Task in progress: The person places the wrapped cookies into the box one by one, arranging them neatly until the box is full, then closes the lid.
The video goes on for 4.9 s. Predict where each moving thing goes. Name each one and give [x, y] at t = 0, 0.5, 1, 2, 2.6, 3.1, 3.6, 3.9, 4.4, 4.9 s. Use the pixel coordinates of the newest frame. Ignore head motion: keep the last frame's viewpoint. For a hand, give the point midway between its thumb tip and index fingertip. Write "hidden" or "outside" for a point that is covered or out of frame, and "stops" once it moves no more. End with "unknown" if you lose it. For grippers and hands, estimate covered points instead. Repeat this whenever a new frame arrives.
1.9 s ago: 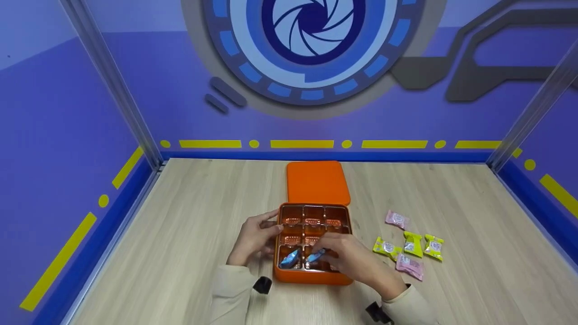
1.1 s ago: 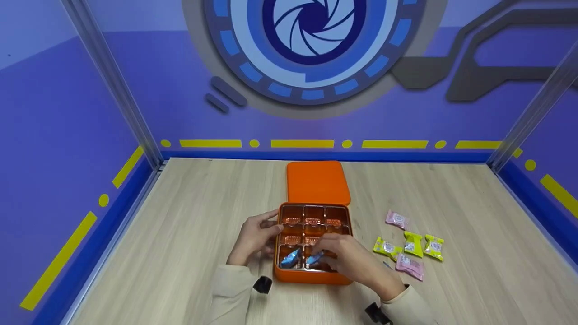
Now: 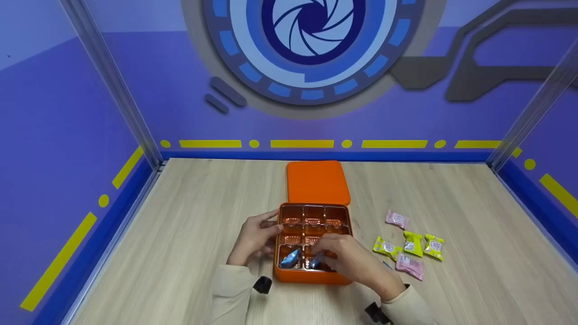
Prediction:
right hand: [318, 260] [320, 252] [325, 245] [346, 233] [353, 229] [361, 225] [367, 221] [370, 220] [375, 219] [381, 217]

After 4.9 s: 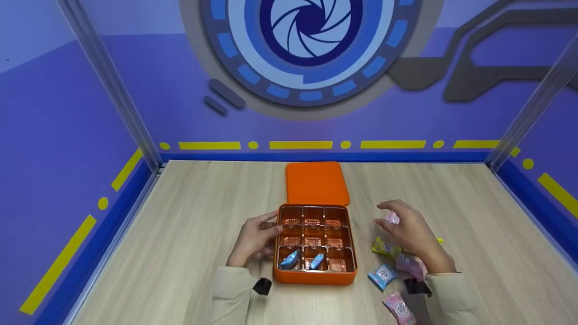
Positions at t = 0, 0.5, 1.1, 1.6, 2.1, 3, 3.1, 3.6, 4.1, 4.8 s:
right hand: [380, 217] [388, 217] [395, 222] [398, 226] [397, 229] [394, 229] [394, 229] [394, 227] stops

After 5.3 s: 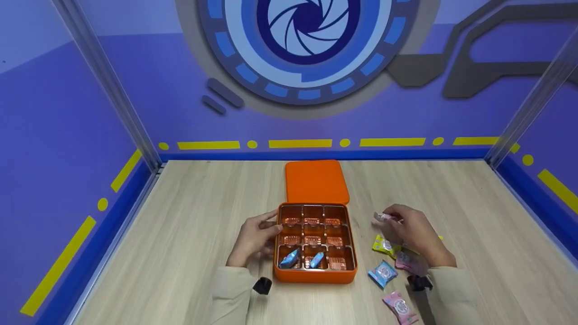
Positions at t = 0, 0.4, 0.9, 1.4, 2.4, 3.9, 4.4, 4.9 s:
pink wrapped cookie: [384, 218] [379, 215] [373, 214] [362, 215] [338, 217] [311, 224] [305, 225] [300, 225]
right hand: [387, 221] [379, 220] [374, 218] [363, 219] [342, 221] [316, 227] [311, 228] [307, 230]

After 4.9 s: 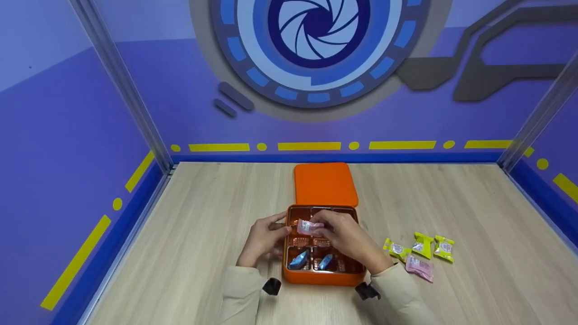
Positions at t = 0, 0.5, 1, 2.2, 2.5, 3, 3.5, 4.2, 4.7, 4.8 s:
pink wrapped cookie: [309, 227] [302, 230] [300, 233] stops
right hand: [316, 232] [309, 232] [305, 233] [306, 232] [311, 231] [327, 231] [345, 230] [368, 227] [384, 232] [385, 234]

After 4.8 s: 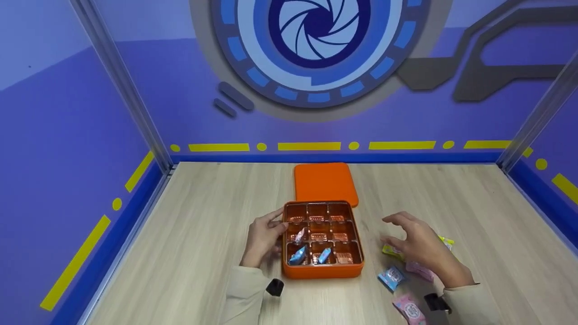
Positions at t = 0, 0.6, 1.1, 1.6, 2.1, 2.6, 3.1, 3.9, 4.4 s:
yellow wrapped cookie: [393, 251] [393, 251] [391, 249] [392, 246] [391, 241] [386, 234] [379, 228] [358, 216] [340, 214]
right hand: [385, 234] [390, 253] [393, 255] [395, 253] [393, 247] [383, 239] [375, 233] [358, 222] [344, 219]

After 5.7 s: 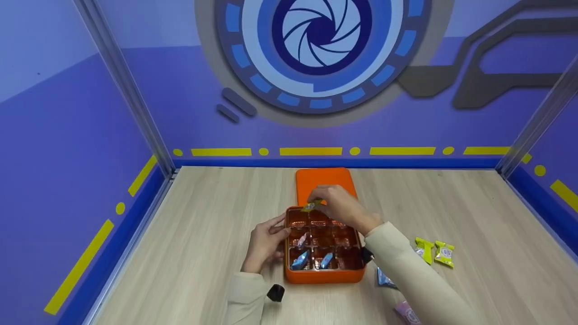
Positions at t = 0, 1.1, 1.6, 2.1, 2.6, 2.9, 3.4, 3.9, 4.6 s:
yellow wrapped cookie: [312, 207] [302, 214] [300, 218] stops
right hand: [312, 209] [300, 216] [301, 219] [302, 221] [303, 219] [306, 219] [316, 219] [335, 219] [362, 218]

